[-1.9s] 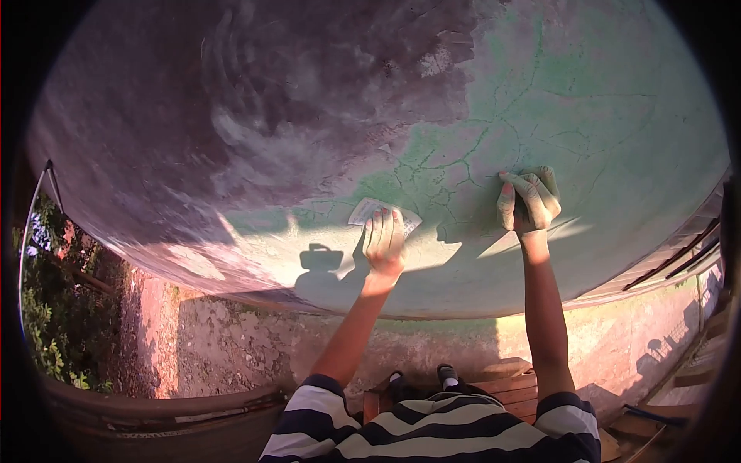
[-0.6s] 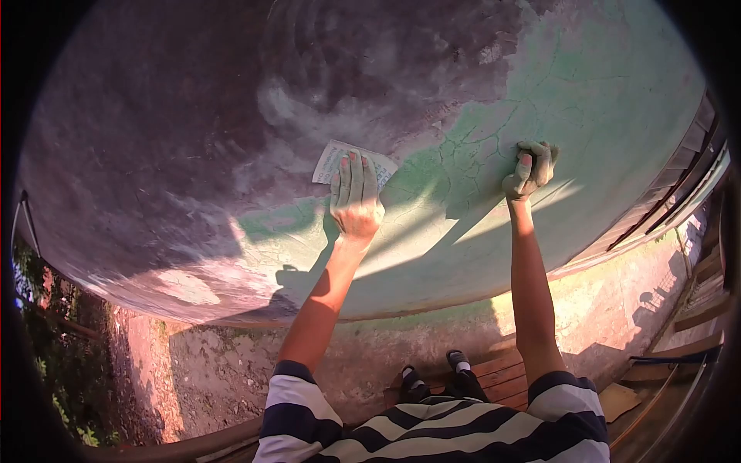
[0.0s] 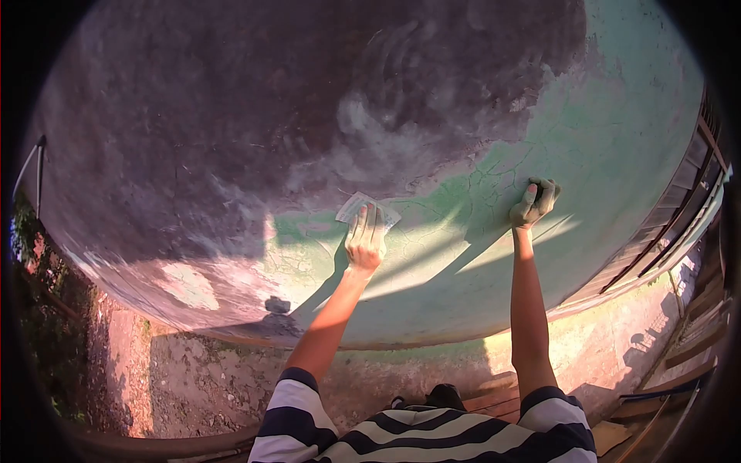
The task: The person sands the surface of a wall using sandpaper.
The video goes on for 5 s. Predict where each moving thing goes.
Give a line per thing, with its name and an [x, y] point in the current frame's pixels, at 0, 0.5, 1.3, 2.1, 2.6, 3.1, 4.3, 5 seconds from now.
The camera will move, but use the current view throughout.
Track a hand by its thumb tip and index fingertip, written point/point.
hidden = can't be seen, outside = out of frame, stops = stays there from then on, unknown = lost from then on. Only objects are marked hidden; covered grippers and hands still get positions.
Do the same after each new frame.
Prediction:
sheet of sandpaper with printed backing: [368, 214] [370, 211] [358, 224] [362, 240] [353, 238] [338, 230] [287, 246] [276, 253]
left hand: [376, 229]/[377, 208] [378, 226]/[376, 204] [370, 234]/[369, 216] [375, 247]/[366, 231] [364, 249]/[356, 232] [351, 238]/[344, 221] [308, 240]/[286, 235] [294, 250]/[271, 245]
right hand: [532, 183]/[533, 179] [533, 184]/[533, 181] [537, 185]/[535, 183] [528, 187]/[525, 187] [399, 211]/[402, 210] [400, 209]/[404, 209] [394, 206]/[403, 209] [394, 206]/[404, 208]

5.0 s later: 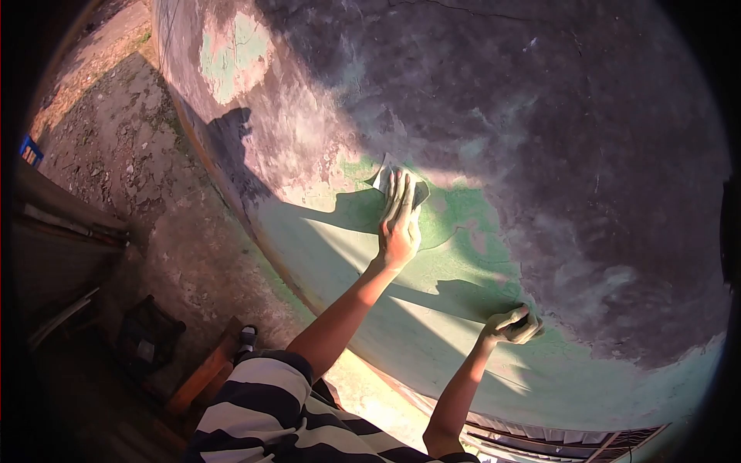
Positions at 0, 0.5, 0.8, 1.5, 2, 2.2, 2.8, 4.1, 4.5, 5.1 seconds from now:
sheet of sandpaper with printed backing: [399, 184] [360, 168] [401, 192] [353, 165] [395, 218] [350, 189] [366, 182] [376, 197] [376, 222] [378, 191]
left hand: [416, 207]/[411, 177] [378, 186]/[364, 161] [409, 213]/[408, 181] [365, 189]/[363, 170] [394, 239]/[403, 221] [361, 204]/[357, 181] [378, 200]/[376, 176] [370, 212]/[385, 200] [370, 230]/[384, 221] [375, 209]/[388, 192]
right hand: [528, 306]/[525, 311] [527, 305]/[525, 310] [528, 306]/[525, 311] [528, 310]/[525, 311] [480, 340]/[478, 332] [451, 337]/[450, 330] [447, 334]/[446, 328] [409, 294]/[406, 288] stops

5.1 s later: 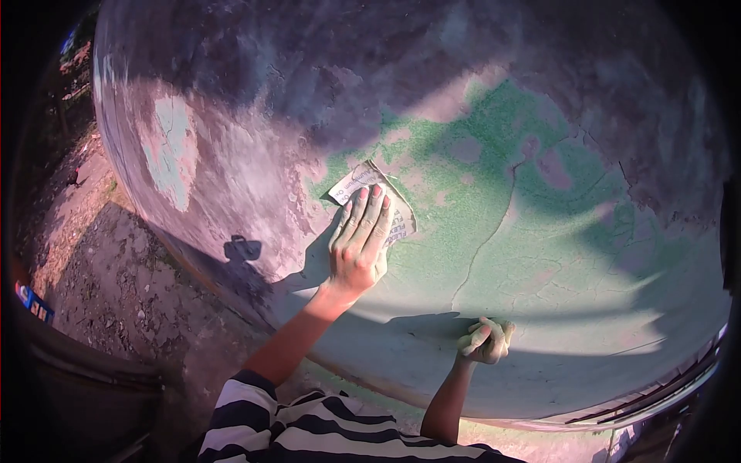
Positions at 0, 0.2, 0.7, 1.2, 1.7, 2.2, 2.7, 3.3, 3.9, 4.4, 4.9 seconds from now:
sheet of sandpaper with printed backing: [373, 203] [344, 219] [394, 249] [394, 261] [434, 233] [427, 231] [392, 205] [482, 119] [437, 141] [406, 159] [457, 181]
left hand: [382, 232]/[386, 196] [366, 245]/[356, 215] [393, 266]/[404, 245] [367, 273]/[350, 231] [284, 201]/[293, 187] [272, 196]/[280, 186] [268, 196]/[278, 188] [270, 194]/[276, 187] [270, 193]/[278, 186] [274, 196]/[282, 193] [322, 146]/[330, 141]
right hand: [489, 325]/[482, 320] [490, 326]/[483, 320] [487, 323]/[481, 317] [363, 292]/[381, 258] [388, 219]/[448, 211] [398, 226]/[432, 212] [361, 205]/[385, 180] [442, 130]/[484, 105] [392, 150]/[433, 123] [366, 165]/[401, 138] [414, 184]/[451, 162]

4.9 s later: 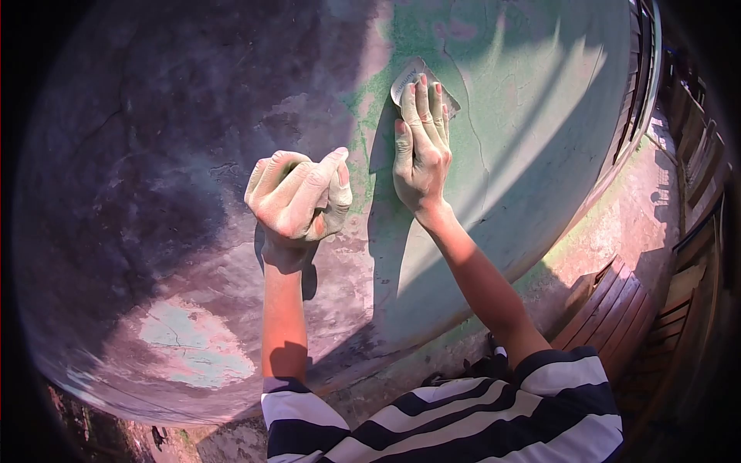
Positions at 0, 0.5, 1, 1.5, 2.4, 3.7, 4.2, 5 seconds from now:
sheet of sandpaper with printed backing: [423, 94] [420, 109] [410, 103] [411, 118] [438, 147] [414, 225] [400, 219] [417, 86]
left hand: [333, 165]/[340, 152] [354, 43]/[345, 41] [353, 48]/[343, 48] [354, 63]/[347, 53] [361, 70]/[357, 59] [361, 88]/[354, 78] unknown
right hand: [400, 125]/[406, 88] [401, 142]/[405, 102] [390, 147]/[392, 104] [390, 156]/[395, 116] [419, 172]/[427, 140] [399, 242]/[402, 217] [385, 242]/[387, 214] [398, 121]/[401, 83]

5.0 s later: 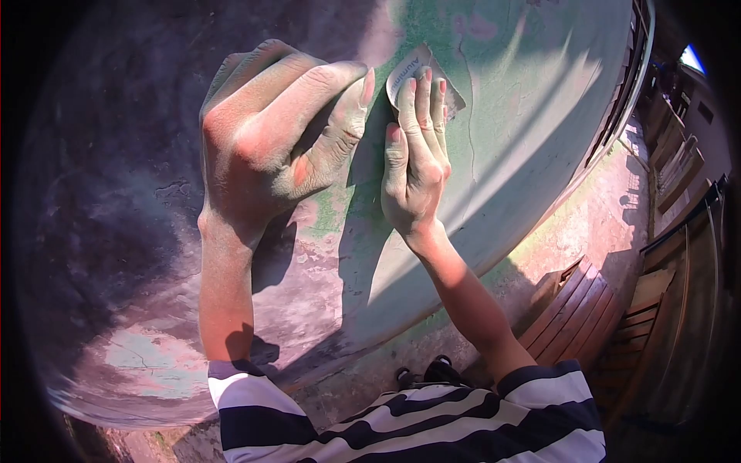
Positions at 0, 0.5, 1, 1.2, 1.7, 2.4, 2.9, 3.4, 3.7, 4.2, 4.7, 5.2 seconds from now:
sheet of sandpaper with printed backing: [424, 88] [411, 89] [414, 121] [379, 222] [355, 239] [407, 99] [443, 34] [415, 46] [356, 210] [400, 200] [395, 185] [450, 148]
left hand: [364, 81]/[363, 67] [235, 69]/[234, 34] [278, 241]/[244, 218] [278, 254]/[249, 229] [275, 262]/[251, 239] [267, 263]/[247, 243] [265, 263]/[246, 242] [266, 262]/[246, 243] [267, 263]/[243, 244] [270, 267]/[250, 247] [325, 245]/[310, 221] [353, 218]/[322, 200]
right hand: [396, 129]/[404, 82] [379, 133]/[386, 82] [390, 162]/[393, 115] [359, 246]/[357, 214] [338, 262]/[330, 236] [381, 143]/[383, 98] [422, 76]/[422, 33] [394, 91]/[389, 42] [344, 242]/[330, 217] [382, 230]/[381, 200] [377, 217]/[371, 189] [441, 182]/[435, 152]

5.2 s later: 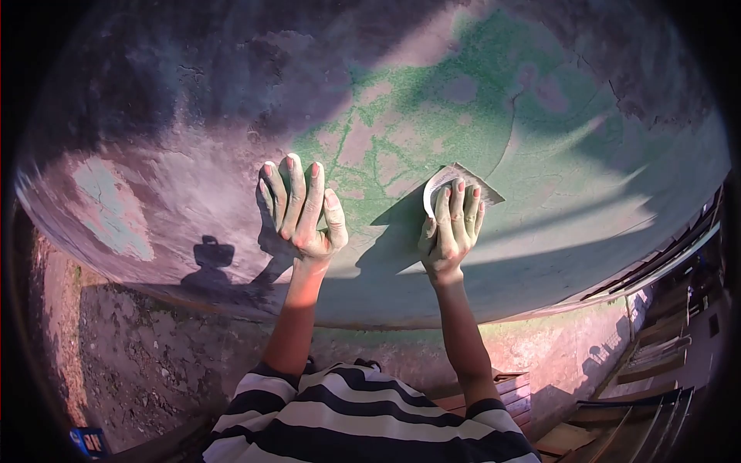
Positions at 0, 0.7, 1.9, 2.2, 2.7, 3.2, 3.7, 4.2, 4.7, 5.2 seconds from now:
sheet of sandpaper with printed backing: [460, 193] [557, 65] [474, 48] [372, 115] [401, 110] [427, 136] [449, 96] [505, 151] [559, 68] [565, 54]
left hand: [327, 194]/[312, 161] [327, 198]/[308, 165] [324, 201]/[320, 170] [323, 209]/[324, 172] [322, 204]/[280, 175] [354, 219]/[347, 188] [470, 144]/[489, 91] [533, 190]/[530, 139] [553, 107]/[568, 73] [575, 92]/[554, 57]
right hand: [431, 218]/[444, 188] [523, 91]/[543, 48] [435, 86]/[448, 39] [348, 144]/[341, 103] [377, 136]/[379, 94] [402, 174]/[400, 137] [542, 179]/[529, 172] [614, 219]/[596, 219] [604, 226]/[591, 229] [604, 226]/[592, 230]

